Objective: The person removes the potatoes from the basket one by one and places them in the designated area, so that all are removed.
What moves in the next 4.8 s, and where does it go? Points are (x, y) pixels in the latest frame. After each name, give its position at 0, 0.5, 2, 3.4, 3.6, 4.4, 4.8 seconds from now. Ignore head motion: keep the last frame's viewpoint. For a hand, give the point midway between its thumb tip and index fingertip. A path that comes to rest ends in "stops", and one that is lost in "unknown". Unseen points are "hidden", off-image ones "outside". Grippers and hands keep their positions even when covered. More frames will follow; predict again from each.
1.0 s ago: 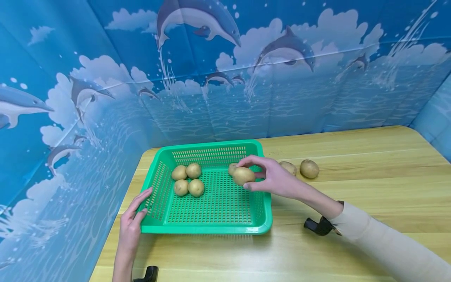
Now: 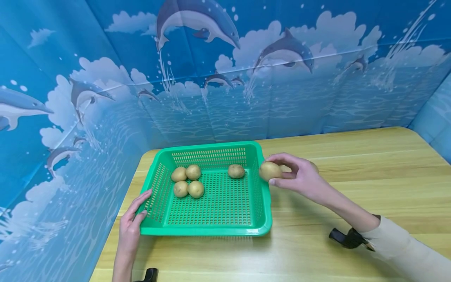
large oval potato: (270, 172) (286, 169) (330, 167) stops
right hand: (275, 172) (292, 169) (335, 163) (340, 163) (339, 164) (335, 165) (338, 160)

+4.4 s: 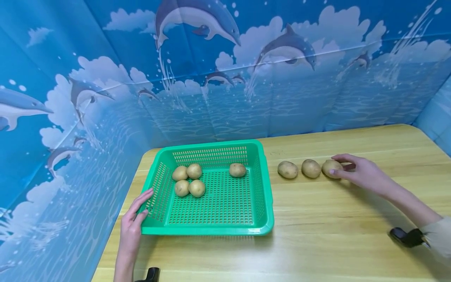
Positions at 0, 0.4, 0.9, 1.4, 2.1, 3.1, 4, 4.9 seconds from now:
brown oval potato: (237, 170) (237, 170) (237, 170) (237, 170) (237, 170) (237, 170) (235, 169) (227, 180)
right hand: (338, 164) (341, 158) (320, 160) (293, 162) (260, 172) (239, 172) (236, 170) (232, 180)

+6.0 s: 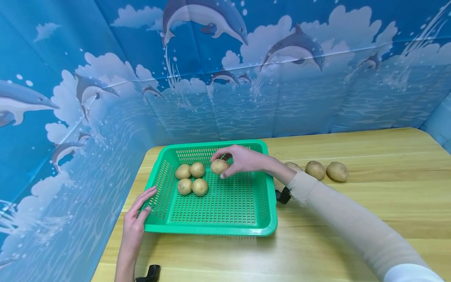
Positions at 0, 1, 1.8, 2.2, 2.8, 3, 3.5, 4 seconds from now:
brown oval potato: (220, 167) (236, 176) (264, 174) (283, 171) (308, 170) (317, 170) (340, 168) (356, 165)
right hand: (223, 170) (238, 180) (267, 176) (285, 171) (310, 171) (320, 170) (343, 168) (358, 164)

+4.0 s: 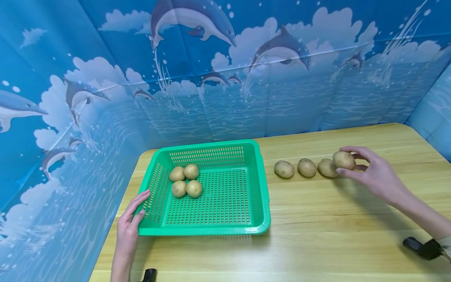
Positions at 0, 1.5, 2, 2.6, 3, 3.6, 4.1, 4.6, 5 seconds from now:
right hand: (346, 160) (346, 164) (351, 163) (346, 161) (318, 161) (278, 170) (259, 178) (238, 187) (225, 188)

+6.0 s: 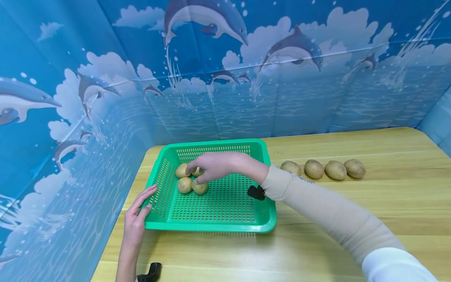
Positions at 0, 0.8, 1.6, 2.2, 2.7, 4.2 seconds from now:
round yellowish potato: (199, 186) (200, 185) (200, 185) (197, 180) (189, 173) (219, 167)
right hand: (197, 179) (201, 181) (206, 186) (202, 183) (193, 176) (222, 171)

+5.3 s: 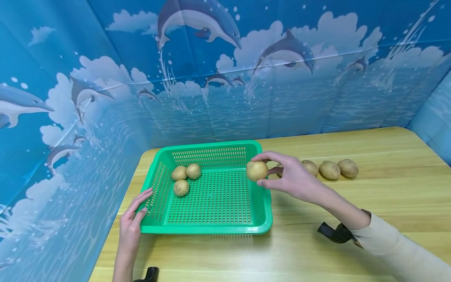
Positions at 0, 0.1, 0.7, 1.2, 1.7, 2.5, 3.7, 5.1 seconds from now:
round yellowish potato: (257, 171) (261, 171) (280, 179) (292, 188) (290, 190) stops
right hand: (261, 173) (265, 174) (284, 180) (296, 189) (294, 190) (294, 192) (299, 189) (247, 177)

